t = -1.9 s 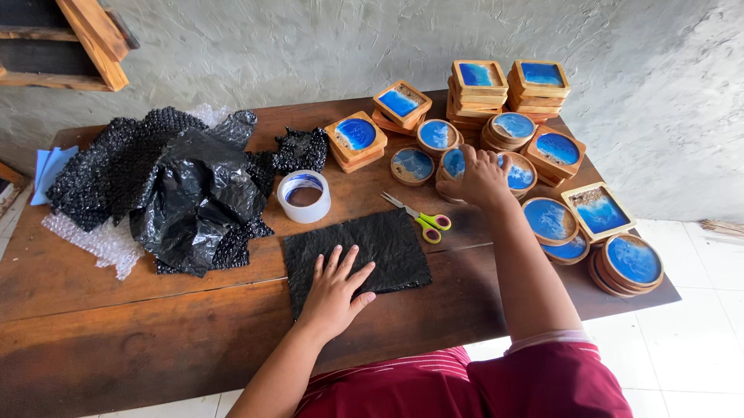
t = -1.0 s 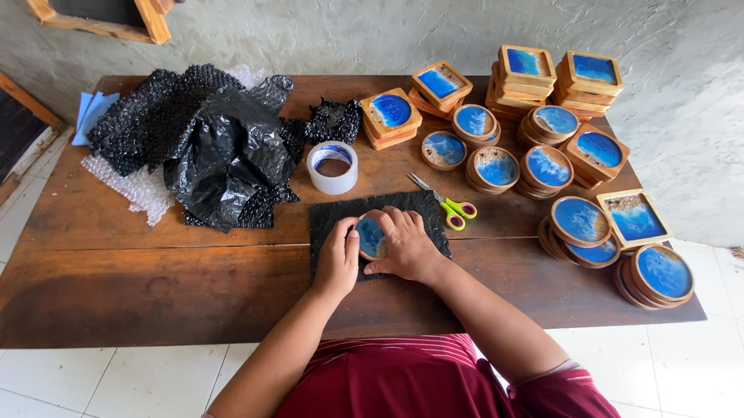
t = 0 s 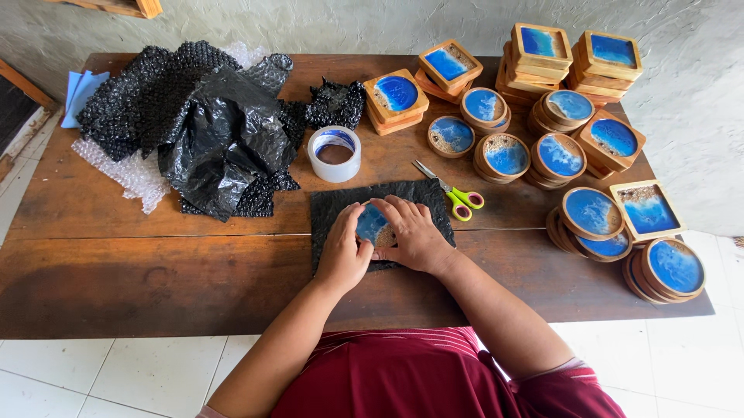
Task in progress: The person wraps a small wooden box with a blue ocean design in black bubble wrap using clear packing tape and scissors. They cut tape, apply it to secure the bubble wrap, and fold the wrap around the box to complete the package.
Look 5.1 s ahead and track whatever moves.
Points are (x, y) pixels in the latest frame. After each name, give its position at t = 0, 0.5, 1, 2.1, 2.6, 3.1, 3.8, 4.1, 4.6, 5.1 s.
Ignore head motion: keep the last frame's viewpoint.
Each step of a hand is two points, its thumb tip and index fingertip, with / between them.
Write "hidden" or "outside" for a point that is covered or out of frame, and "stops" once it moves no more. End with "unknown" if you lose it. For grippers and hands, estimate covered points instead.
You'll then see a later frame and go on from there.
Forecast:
left hand: (365, 239)/(363, 207) (386, 241)/(367, 207) (386, 248)/(366, 203) (394, 250)/(368, 200) (388, 248)/(367, 199) (384, 249)/(383, 212) (382, 246)/(380, 208) (387, 251)/(380, 213) (381, 251)/(377, 212) (338, 230)/(319, 224)
right hand: (368, 263)/(374, 199) (392, 194)/(385, 176) (395, 207)/(392, 205) (430, 216)/(443, 219) (390, 215)/(393, 215) (407, 216)/(400, 202) (384, 231)/(388, 196) (400, 222)/(399, 188) (390, 227)/(389, 201) (388, 232)/(390, 201)

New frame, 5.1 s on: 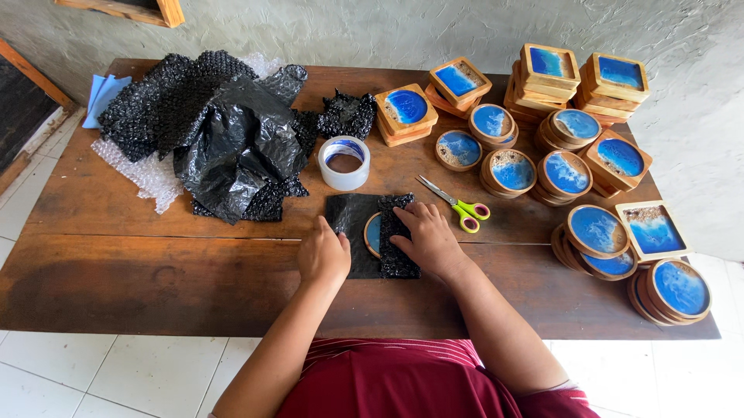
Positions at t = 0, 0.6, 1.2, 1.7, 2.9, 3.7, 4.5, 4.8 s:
rectangular black bubble wrap sheet: (371, 237) (403, 228) (406, 236) (397, 239) (390, 237) (397, 230) (383, 248) (383, 248)
green-handled scissors: (458, 206) (458, 206) (458, 206) (458, 206) (458, 206) (449, 212) (446, 206) (441, 205)
left hand: (344, 236)/(326, 229) (397, 237)/(389, 228) (392, 253)/(398, 235) (395, 255)/(398, 237) (376, 223)/(386, 216) (392, 253)/(390, 234) (321, 181)/(328, 166) (337, 165)/(335, 157)
right hand: (394, 240)/(396, 210) (401, 235)/(399, 210) (404, 213)/(403, 204) (397, 208)/(400, 202) (400, 233)/(399, 223) (460, 227)/(455, 208) (446, 226)/(461, 212) (444, 223)/(454, 208)

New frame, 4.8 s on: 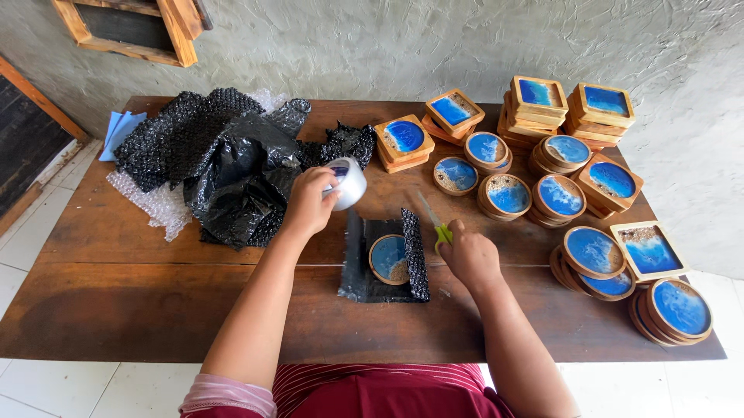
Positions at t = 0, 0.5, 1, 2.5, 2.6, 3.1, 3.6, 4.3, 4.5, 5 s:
roll of clear packing tape: (343, 183) (367, 204) (379, 233) (381, 254) (379, 253) (386, 260) (388, 273) (383, 285) (381, 285) (374, 280)
green-handled scissors: (439, 229) (434, 232) (414, 213) stops
left hand: (338, 193)/(337, 186) (350, 186)/(349, 194) (373, 222)/(373, 212) (383, 247)/(382, 240) (376, 247)/(378, 244) (393, 265)/(390, 231) (388, 267)/(386, 236) (387, 272)/(400, 247) (385, 273)/(400, 244) (379, 268)/(389, 233)
right hand: (442, 247)/(452, 232) (444, 245)/(448, 232) (393, 245)/(396, 225) (394, 243)/(400, 248) (391, 244)/(397, 250) (399, 241)/(401, 246) (403, 248)/(404, 253) (405, 233)/(410, 246) (404, 238)/(409, 249) (452, 224)/(450, 218)

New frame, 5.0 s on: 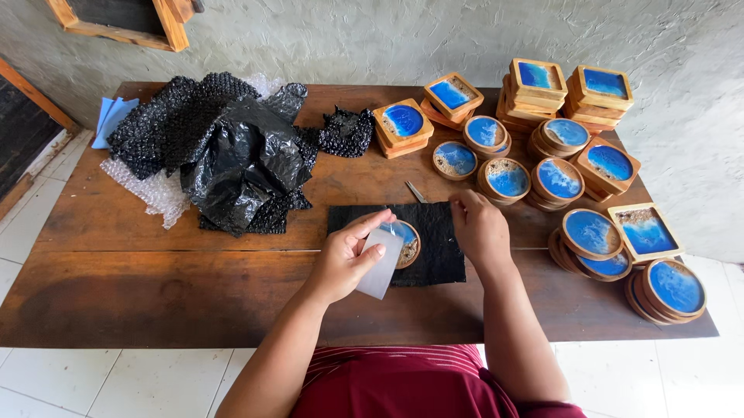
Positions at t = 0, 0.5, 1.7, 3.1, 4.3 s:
green-handled scissors: (416, 194) (428, 192) (409, 222) (444, 270) (447, 274)
left hand: (382, 251)/(391, 215) (378, 238)/(374, 199) (384, 247)/(385, 206) (376, 253)/(386, 213) (376, 266)/(388, 226)
right hand: (453, 207)/(451, 202) (450, 226)/(451, 215) (401, 242)/(421, 209) (458, 303)/(465, 284) (458, 303)/(460, 290)

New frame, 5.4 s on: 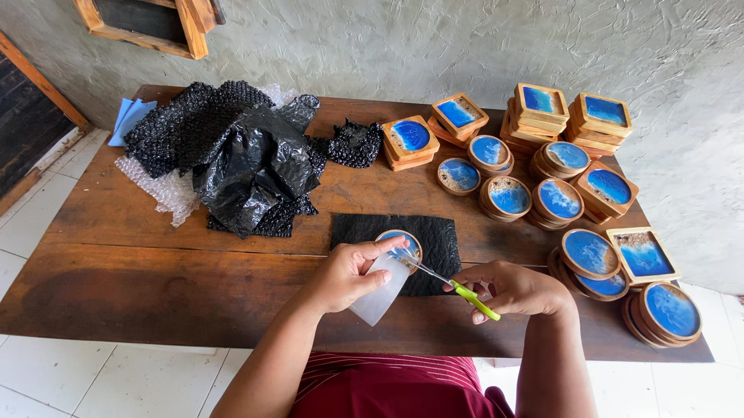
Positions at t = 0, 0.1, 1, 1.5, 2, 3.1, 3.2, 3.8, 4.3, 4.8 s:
green-handled scissors: (452, 284) (457, 281) (449, 279) (448, 281) (444, 280) (446, 281) (445, 280) (447, 283) (435, 279) (430, 276)
left hand: (384, 279)/(402, 239) (381, 276)/(398, 233) (388, 275)/(405, 230) (387, 277)/(397, 223) (386, 277)/(389, 220) (387, 278)/(382, 204) (386, 278)/(381, 203) (384, 279)/(366, 194) stops
right hand: (466, 323)/(453, 300) (470, 322)/(457, 301) (461, 312)/(462, 301) (460, 316)/(461, 304) (453, 313)/(447, 299) (456, 316)/(449, 303) (455, 316)/(447, 302) (459, 322)/(461, 308) (446, 320)/(440, 305) (440, 310)/(434, 297)

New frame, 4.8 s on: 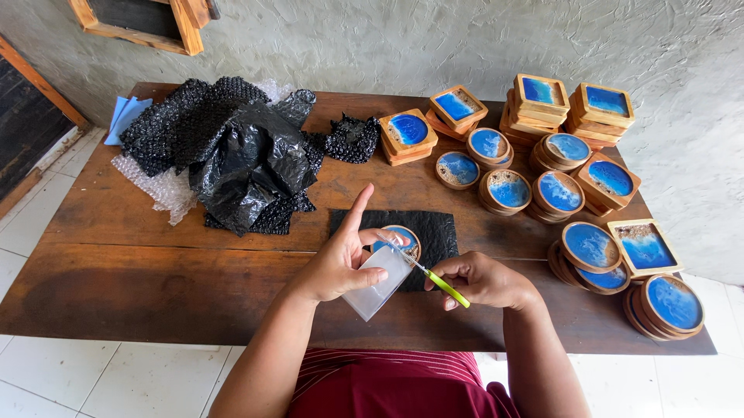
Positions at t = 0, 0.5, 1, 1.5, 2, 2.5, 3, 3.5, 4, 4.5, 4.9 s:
roll of clear packing tape: (375, 283) (379, 286) (380, 274) (385, 235) (369, 181) (364, 175) (366, 184) stops
green-handled scissors: (428, 273) (426, 272) (461, 224) (472, 238) (479, 242) (488, 248) stops
small strip of clear tape: hidden hidden (395, 216) (383, 182) (385, 153) (387, 155) (413, 190) (414, 201) (416, 200) (411, 220) (407, 213)
left hand: (383, 277)/(365, 190) (390, 282)/(372, 190) (387, 267)/(358, 181) (387, 233)/(340, 160) (383, 190)/(375, 136) (395, 191)/(381, 136) (409, 225)/(396, 167) (411, 240)/(377, 175) (417, 226)/(383, 170) (401, 219)/(373, 170) (395, 218)/(365, 172)
right hand: (438, 307)/(432, 294) (435, 308)/(431, 295) (450, 262)/(463, 241) (478, 262)/(488, 255) (426, 216)/(430, 212) (408, 209)/(411, 206) (412, 194)/(420, 199) (417, 203)/(418, 208) (415, 201)/(417, 204) (424, 225)/(423, 223) (432, 208)/(425, 211)

